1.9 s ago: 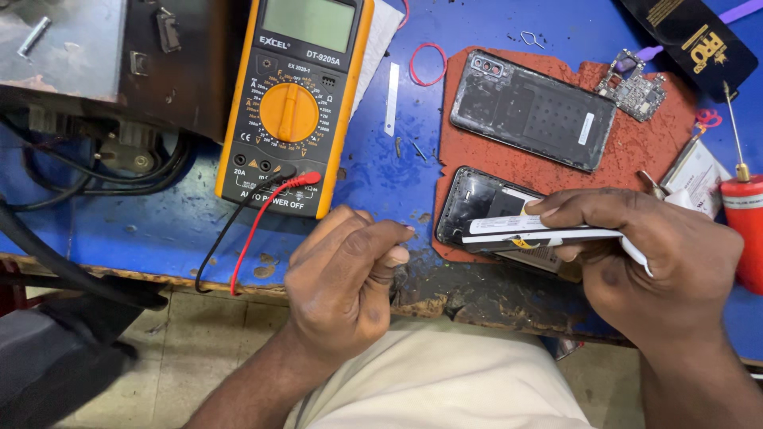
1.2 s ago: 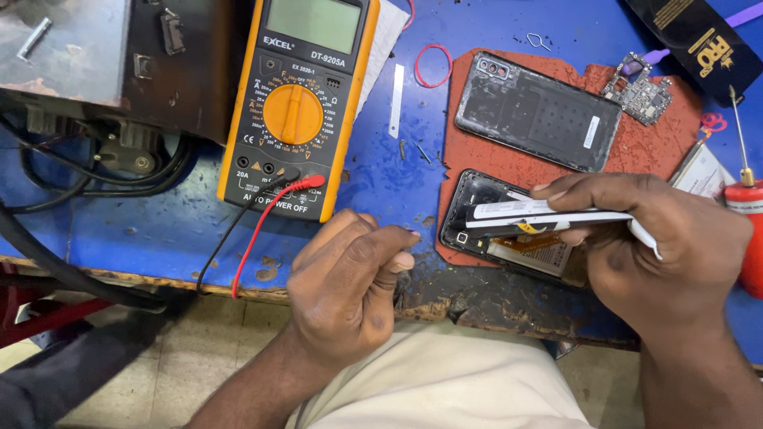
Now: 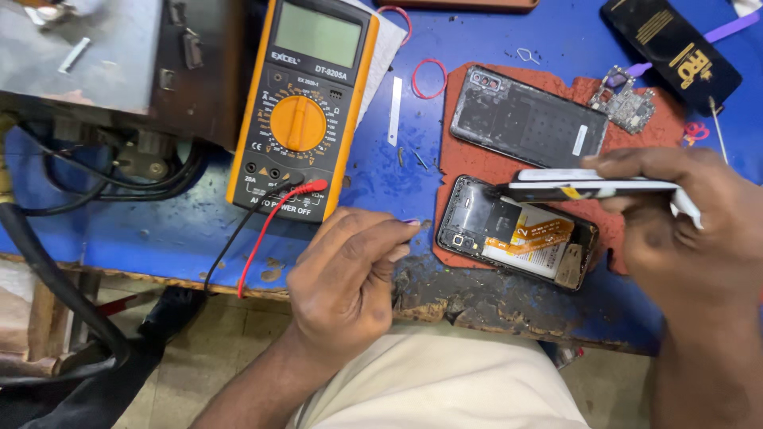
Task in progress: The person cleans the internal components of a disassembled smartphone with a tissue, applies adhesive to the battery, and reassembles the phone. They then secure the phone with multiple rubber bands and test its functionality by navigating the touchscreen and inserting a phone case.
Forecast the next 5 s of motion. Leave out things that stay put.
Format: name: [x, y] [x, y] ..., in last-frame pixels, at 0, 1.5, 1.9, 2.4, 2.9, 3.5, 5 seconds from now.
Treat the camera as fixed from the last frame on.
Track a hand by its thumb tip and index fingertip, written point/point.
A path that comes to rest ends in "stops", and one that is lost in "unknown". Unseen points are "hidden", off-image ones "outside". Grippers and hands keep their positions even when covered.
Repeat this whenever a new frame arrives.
black G-21 glue tube: [594, 186] [579, 238] [637, 263] outside [744, 148] [745, 156] [745, 156]
glossy phone back cover: [528, 118] [528, 118] [528, 118] [528, 118] [554, 123] [548, 228] [524, 230]
left hand: [398, 239]/[404, 223] [529, 280]/[528, 265] [529, 276]/[518, 267] [495, 174]/[510, 138] [507, 119]/[578, 77] [531, 258]/[545, 251] [437, 233]/[446, 222]
right hand: [635, 179]/[629, 171] [633, 244]/[600, 228] [682, 298]/[674, 257] outside outside [596, 307]/[599, 251] [542, 296]/[538, 255]

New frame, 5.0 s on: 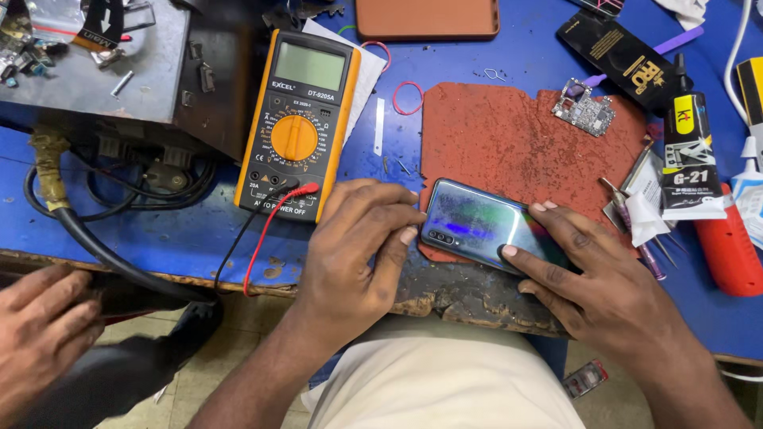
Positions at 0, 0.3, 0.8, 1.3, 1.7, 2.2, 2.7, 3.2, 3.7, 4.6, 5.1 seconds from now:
glossy phone back cover: [498, 230] [498, 232] [501, 232] [494, 231] [495, 229] [519, 222] [525, 223] [516, 216] [516, 217] [515, 236] [512, 238]
black smartphone: [498, 234] [498, 235] [501, 234] [494, 234] [493, 232] [507, 226] [507, 225] [506, 218] [506, 221] [509, 237] [508, 238]
crumpled white tissue: [684, 10] [684, 10] [684, 10] [684, 10] [684, 10] [684, 10] [684, 10] hidden hidden [526, 273] hidden
left hand: [409, 227]/[415, 216] [419, 241]/[434, 217] [423, 247]/[441, 231] [424, 246]/[436, 233] [451, 255]/[471, 225] [491, 254]/[516, 222] [516, 255]/[535, 222] [508, 251]/[540, 213] [504, 253]/[542, 219] [491, 244]/[520, 235] [484, 226]/[531, 195]
right hand: [520, 289]/[509, 249] [522, 290]/[508, 250] [523, 290]/[506, 251] [535, 288]/[525, 251] [535, 288]/[521, 253] [549, 284]/[543, 256] [551, 282]/[547, 255] unknown

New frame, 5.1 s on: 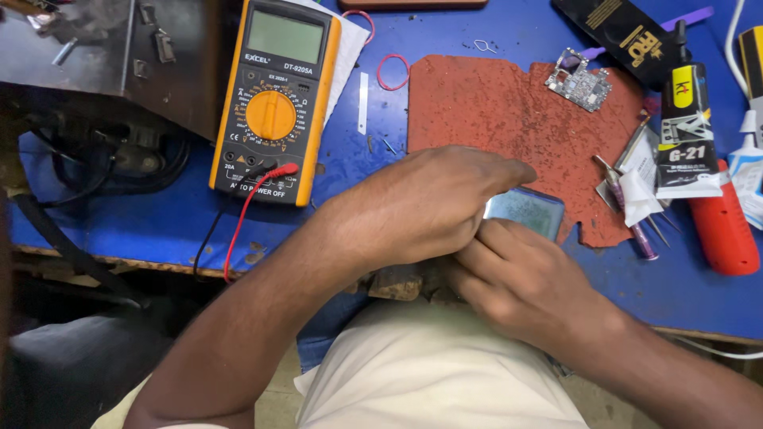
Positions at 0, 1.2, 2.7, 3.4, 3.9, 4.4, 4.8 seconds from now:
glossy phone back cover: [507, 214] [457, 203] hidden hidden hidden hidden hidden
black smartphone: [503, 216] [459, 207] [549, 202] [387, 234] [380, 270] [462, 293] [462, 288]
crumpled white tissue: hidden [457, 164] [467, 103] stops
pink rubber band: [393, 72] [393, 72] [393, 72] [391, 62] [472, 124] [596, 220] [466, 238]
left hand: [478, 203]/[527, 170] [483, 266]/[484, 228] [492, 226]/[505, 200] [408, 236]/[422, 191] [405, 283]/[418, 235] [482, 310]/[498, 266] [486, 297]/[464, 262]
right hand: [469, 281]/[447, 256] [473, 190]/[457, 164] [578, 213]/[579, 179] [393, 93]/[398, 69] [464, 166]/[468, 160] [610, 270]/[602, 208] [472, 353]/[448, 206]

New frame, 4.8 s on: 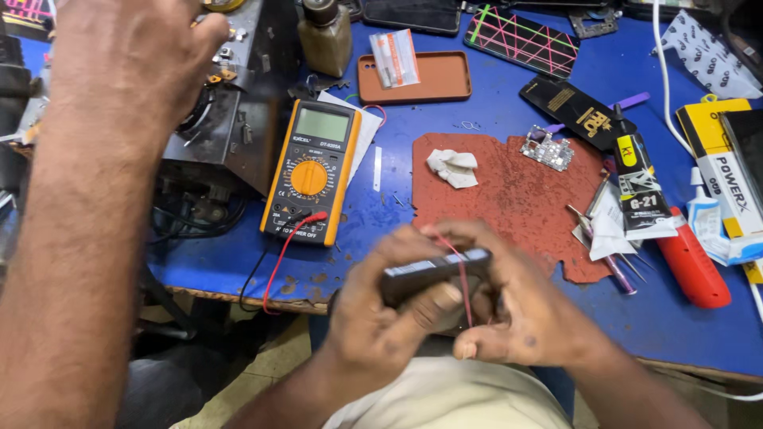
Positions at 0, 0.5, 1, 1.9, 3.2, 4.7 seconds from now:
black smartphone: [436, 286] [345, 152] [422, 229] [484, 281] [405, 278] [369, 272]
pink rubber band: [460, 274] [423, 192] [449, 220] [499, 295] [390, 280] [359, 277]
left hand: [452, 290]/[437, 268] [276, 91]/[301, 58] [379, 200]/[379, 125] [502, 294]/[509, 260] [415, 282]/[435, 239] [374, 260]/[400, 232]
right hand: [459, 354]/[439, 244] [574, 372]/[571, 388] [571, 295]/[538, 255] [513, 286]/[507, 256] [416, 144]/[410, 127] [448, 155]/[463, 147]

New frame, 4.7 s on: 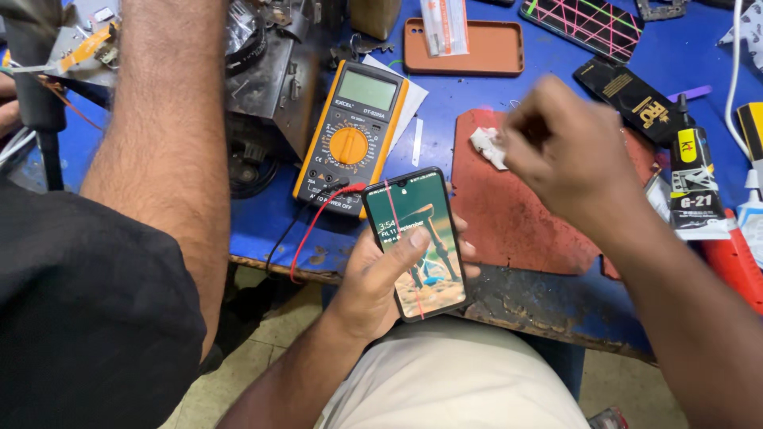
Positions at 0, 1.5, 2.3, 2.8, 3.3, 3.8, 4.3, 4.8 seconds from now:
black G-21 glue tube: [694, 179] [694, 179] [694, 179] [694, 179] [694, 179] [732, 130] [718, 165] [718, 165]
black smartphone: [415, 244] [509, 109] [581, 230] [553, 274] [511, 275] [493, 267] [499, 280] [505, 299]
pink rubber band: [404, 248] [480, 120] [563, 217] [547, 270] [506, 259] [484, 261] [484, 271] [490, 289]
pink rubber band: hidden [486, 191] [559, 253] [558, 286] [529, 277] [512, 269] [517, 279] [522, 302]
pink rubber band: hidden hidden hidden hidden hidden hidden [558, 241] [553, 269]
red needle-tip bottle: [739, 262] [739, 262] [739, 262] [739, 262] [713, 269] [691, 275] [720, 256] [720, 256]
left hand: [424, 232]/[449, 207] [513, 72]/[522, 58] [601, 249]/[614, 175] [561, 296]/[586, 250] [526, 280]/[538, 235] [513, 264]/[519, 218] [524, 284]/[536, 232] [524, 311]/[519, 230]
right hand: [505, 133]/[523, 126] [571, 360]/[577, 375] [572, 316]/[557, 246] [574, 281]/[564, 252] [626, 204]/[625, 190] [657, 160]/[669, 157] [574, 246]/[574, 244] [559, 303]/[554, 248]

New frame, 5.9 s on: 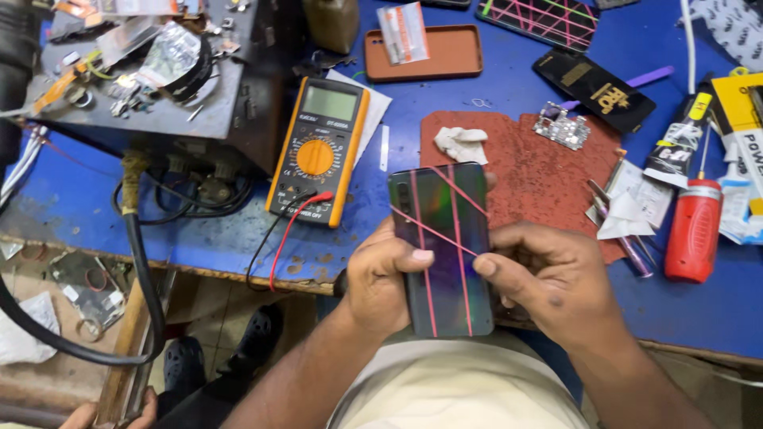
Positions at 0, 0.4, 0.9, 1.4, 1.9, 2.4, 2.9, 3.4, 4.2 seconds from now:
glossy phone back cover: [444, 250] [436, 242] [426, 232] [416, 222] [405, 217] [362, 228] [353, 252] [364, 251] hidden
black smartphone: [444, 250] [416, 218] [417, 238] [417, 222] [404, 217] [362, 228] [353, 252] [364, 251] [471, 280]
pink rubber band: [422, 250] [414, 250] [403, 250] [411, 216] [385, 222] [352, 233] [339, 255] [360, 257] hidden
pink rubber band: [460, 250] [450, 245] [438, 238] [432, 204] [416, 212] [380, 219] [370, 247] [377, 244] hidden
pink rubber band: [439, 232] [412, 194] [436, 279] [433, 249] [410, 240] [373, 252] [359, 281] [362, 245] [516, 287]
green rubber band: [360, 75] [360, 75] [360, 75] [360, 75] [360, 75] [360, 75] [367, 65] [429, 97] [532, 203]
left hand: [419, 256]/[463, 185] [443, 222]/[423, 160] [372, 190]/[443, 163] [428, 209]/[447, 193] [384, 200]/[429, 155] [353, 218]/[393, 170] [283, 221]/[399, 197] [320, 258]/[398, 200] [501, 335]/[474, 214]
right hand: [488, 263]/[482, 251] [439, 290]/[453, 250] [489, 303]/[482, 248] [448, 288]/[455, 272] [459, 298]/[472, 286] [481, 206]/[494, 200] [392, 84]/[376, 72] [435, 106]/[444, 99] [548, 223]/[531, 185]

